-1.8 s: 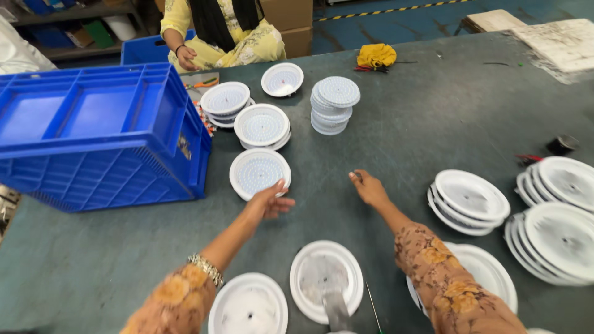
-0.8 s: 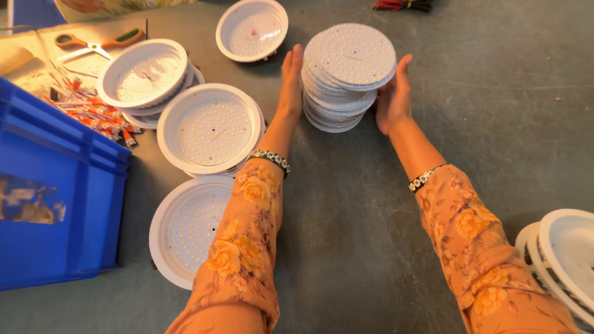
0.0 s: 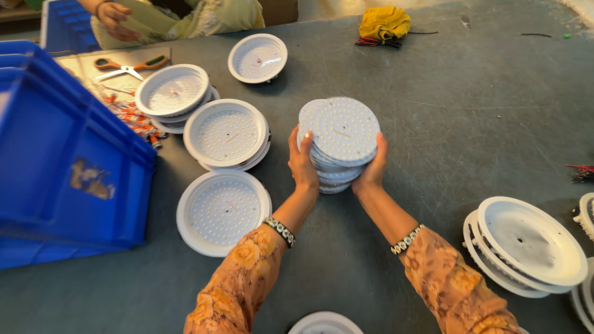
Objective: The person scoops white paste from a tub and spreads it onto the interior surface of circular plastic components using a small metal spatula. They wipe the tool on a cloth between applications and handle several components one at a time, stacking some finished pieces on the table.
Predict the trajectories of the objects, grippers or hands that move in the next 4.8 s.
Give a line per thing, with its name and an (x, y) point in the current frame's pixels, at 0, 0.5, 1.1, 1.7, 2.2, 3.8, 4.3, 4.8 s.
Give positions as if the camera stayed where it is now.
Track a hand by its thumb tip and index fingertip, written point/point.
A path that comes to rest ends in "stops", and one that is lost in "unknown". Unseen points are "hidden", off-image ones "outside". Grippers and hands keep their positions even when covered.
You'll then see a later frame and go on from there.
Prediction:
stack of round white LED boards: (339, 142) (271, 316) outside outside outside outside stops
single round white LED board: hidden (321, 127) (321, 127) (321, 127) (321, 127) (325, 154) (316, 184) (319, 196)
left hand: (308, 135)/(299, 127) (255, 261)/(247, 231) outside outside outside unknown
right hand: (381, 135)/(360, 125) (356, 241)/(328, 216) outside/(117, 326) outside outside (313, 167)/(334, 150) (316, 203)/(327, 149) (321, 200)/(328, 157)

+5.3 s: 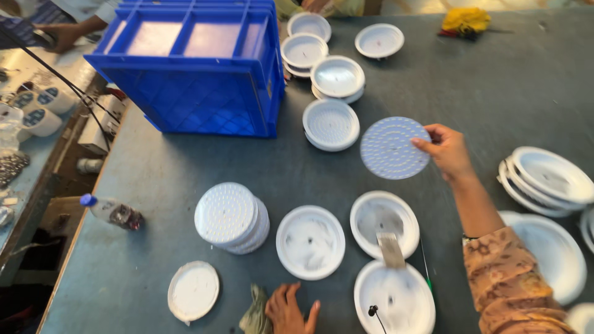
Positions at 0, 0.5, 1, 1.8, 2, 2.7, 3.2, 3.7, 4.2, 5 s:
single round white LED board: (395, 148) (297, 326) outside outside outside outside outside outside outside outside
green-handled screwdriver: (428, 276) (428, 276) (428, 276) (428, 276) (428, 276) (428, 276) (428, 276) (428, 276) (417, 284) outside
left hand: (317, 300)/(295, 282) outside/(267, 317) outside outside outside/(262, 333) outside outside outside outside outside
right hand: (413, 142)/(415, 133) (335, 282)/(335, 272) outside outside outside outside outside (435, 313)/(421, 298) (423, 315)/(413, 305) outside

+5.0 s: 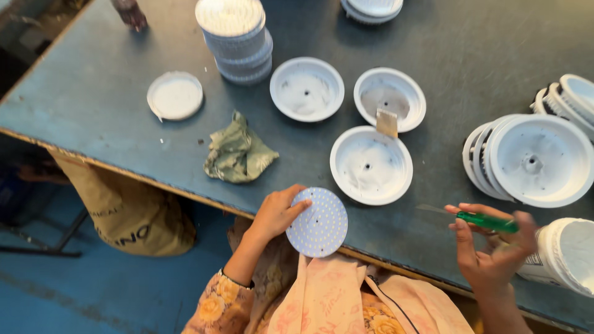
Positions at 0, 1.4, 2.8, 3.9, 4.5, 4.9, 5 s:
single round white LED board: (316, 222) (330, 227) (315, 205) (313, 209) (319, 214) (318, 218) (313, 215)
green-handled screwdriver: (469, 216) (365, 220) (373, 211) (367, 213) (365, 223) (359, 234) (370, 236)
left hand: (308, 201)/(306, 190) (318, 202)/(320, 193) (298, 198)/(289, 187) (305, 196)/(296, 209) (301, 200)/(309, 208) (299, 204)/(306, 210) (293, 204)/(301, 209)
right hand: (453, 220)/(485, 206) (358, 222)/(367, 210) (368, 212)/(389, 194) (362, 215)/(380, 199) (354, 223)/(372, 213) (351, 235)/(364, 230) (360, 232)/(380, 227)

